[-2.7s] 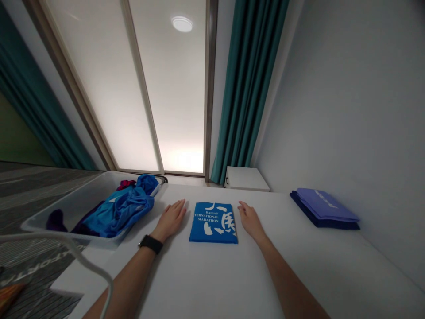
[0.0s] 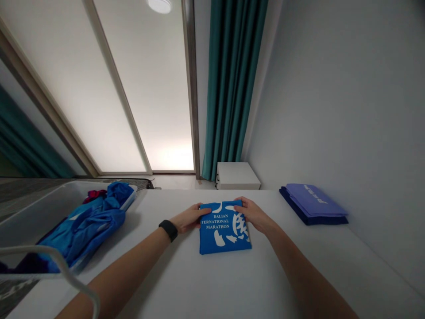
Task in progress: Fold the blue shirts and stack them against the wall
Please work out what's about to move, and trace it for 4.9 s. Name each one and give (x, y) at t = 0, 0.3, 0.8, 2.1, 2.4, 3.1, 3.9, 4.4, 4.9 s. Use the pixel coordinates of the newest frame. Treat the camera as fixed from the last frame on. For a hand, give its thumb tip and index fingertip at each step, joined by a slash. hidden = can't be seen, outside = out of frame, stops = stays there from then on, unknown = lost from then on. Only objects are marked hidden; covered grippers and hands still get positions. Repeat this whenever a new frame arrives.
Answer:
folded blue Dalian marathon shirt: (224, 227) (240, 228) (276, 235) (309, 216) (309, 216) (313, 214) stops
left hand: (214, 208)/(213, 208) (232, 213)/(231, 212) (266, 216)/(263, 214) (293, 199)/(290, 199) (293, 200)/(289, 199) (297, 197)/(294, 197) (297, 199)/(282, 190) (296, 200)/(290, 191) (290, 198)/(288, 192)
right hand: (233, 207)/(234, 204) (248, 209)/(248, 206) (285, 221)/(282, 222) (326, 208)/(327, 204) (342, 225)/(341, 220) (370, 237)/(354, 226) (386, 256)/(375, 243) unknown

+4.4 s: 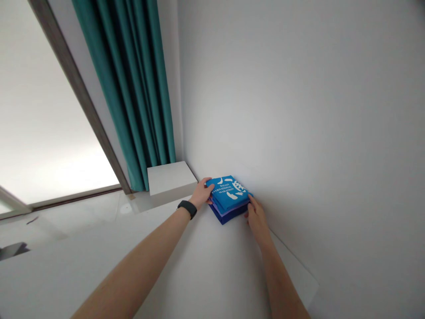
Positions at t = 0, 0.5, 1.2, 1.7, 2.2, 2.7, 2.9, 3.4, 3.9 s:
left hand: (216, 185)/(213, 179) (213, 185)/(212, 181) (207, 183)/(211, 177) (227, 203)/(227, 204) (225, 205)/(225, 208) (230, 192)/(227, 184) (231, 193)/(224, 182) (220, 193)/(212, 181) (214, 198)/(208, 185)

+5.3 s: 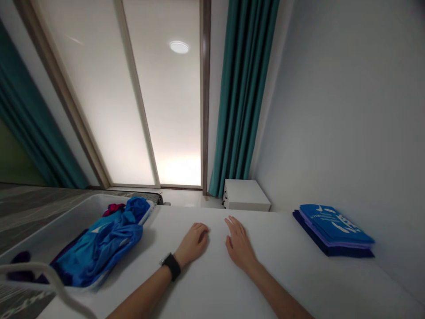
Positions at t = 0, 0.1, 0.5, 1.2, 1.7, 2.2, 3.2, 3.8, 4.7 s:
royal blue patterned shirt with light blue hem: (114, 240) (114, 240) (114, 240) (114, 240) (114, 240) (111, 242) (140, 245) (152, 244) (177, 250)
left hand: (204, 237)/(210, 235) (196, 238)/(202, 238) (187, 242)/(192, 241) (170, 244)/(175, 244) (96, 258)/(103, 250) (95, 265)/(95, 249) (98, 264)/(100, 250) (98, 264)/(101, 251) (121, 265)/(130, 246)
right hand: (232, 237)/(225, 220) (221, 239)/(214, 223) (210, 241)/(204, 234) (203, 245)/(198, 238) (133, 254)/(117, 239) (118, 240)/(117, 247) (148, 240)/(141, 249) (140, 250)/(123, 239) (153, 268)/(150, 247)

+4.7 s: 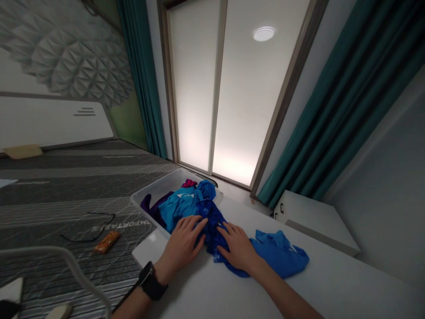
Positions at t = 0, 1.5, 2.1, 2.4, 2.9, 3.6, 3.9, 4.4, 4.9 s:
royal blue patterned shirt with light blue hem: (244, 246) (292, 279) (284, 277) (284, 278) (288, 283) (286, 296) (283, 296) (281, 299) (286, 302)
left hand: (201, 233)/(207, 221) (249, 234)/(249, 235) (243, 228)/(242, 230) (244, 230)/(243, 231) (254, 238)/(252, 241) (258, 240)/(257, 241) (245, 233)/(246, 231) (267, 271)/(264, 262) (267, 254)/(262, 262)
right hand: (219, 249)/(217, 228) (326, 288)/(312, 278) (308, 303)/(291, 265) (325, 300)/(304, 273) (341, 295)/(323, 275) (359, 294)/(347, 269) (374, 306)/(352, 288) (314, 299)/(308, 274) (381, 298)/(370, 278)

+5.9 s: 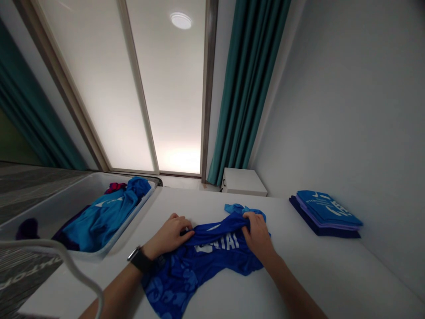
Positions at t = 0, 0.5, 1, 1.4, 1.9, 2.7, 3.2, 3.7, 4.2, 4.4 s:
royal blue patterned shirt with light blue hem: (207, 251) (205, 248) (204, 253) (204, 252) (204, 252) (209, 252) (207, 253) (205, 251) (222, 235) (227, 232)
left hand: (195, 231)/(192, 234) (184, 209)/(185, 213) (177, 228)/(183, 224) (177, 233)/(184, 228) (180, 229)/(186, 226) (193, 218)/(197, 218) (193, 220)/(197, 220) (186, 212)/(187, 208) (232, 259)/(234, 244) (215, 236)/(211, 242)
right hand: (247, 225)/(240, 217) (230, 237)/(229, 218) (225, 258)/(219, 231) (223, 244)/(216, 241) (217, 257)/(209, 245) (236, 221)/(232, 217) (208, 221)/(196, 216) (203, 220)/(198, 220) (216, 184)/(210, 184) (227, 179)/(221, 179)

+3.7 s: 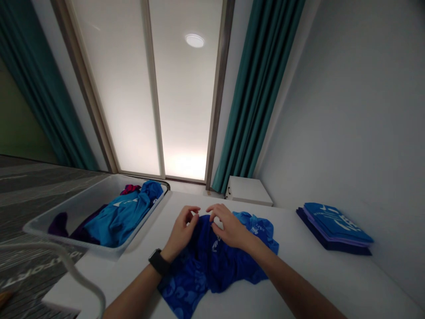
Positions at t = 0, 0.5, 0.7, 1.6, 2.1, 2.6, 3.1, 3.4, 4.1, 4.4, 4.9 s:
royal blue patterned shirt with light blue hem: (217, 253) (234, 239) (238, 237) (232, 225) (228, 219) (225, 194) (221, 191) (220, 201) (223, 187) (223, 187) (224, 209)
left hand: (199, 215)/(200, 212) (244, 262)/(245, 249) (227, 240)/(222, 246) (219, 211)/(210, 211) (217, 226)/(221, 231) (210, 187)/(216, 184) (206, 178)/(212, 176) (198, 198)/(202, 203) (204, 185)/(209, 178) (202, 183)/(207, 177) (190, 222)/(199, 220)
right hand: (216, 224)/(211, 223) (229, 190)/(224, 190) (240, 187)/(234, 186) (245, 211)/(243, 212) (242, 240)/(238, 236) (238, 190)/(233, 189) (229, 194)/(226, 195) (223, 211)/(224, 206) (243, 182)/(240, 182) (242, 180)/(236, 181) (246, 226)/(240, 221)

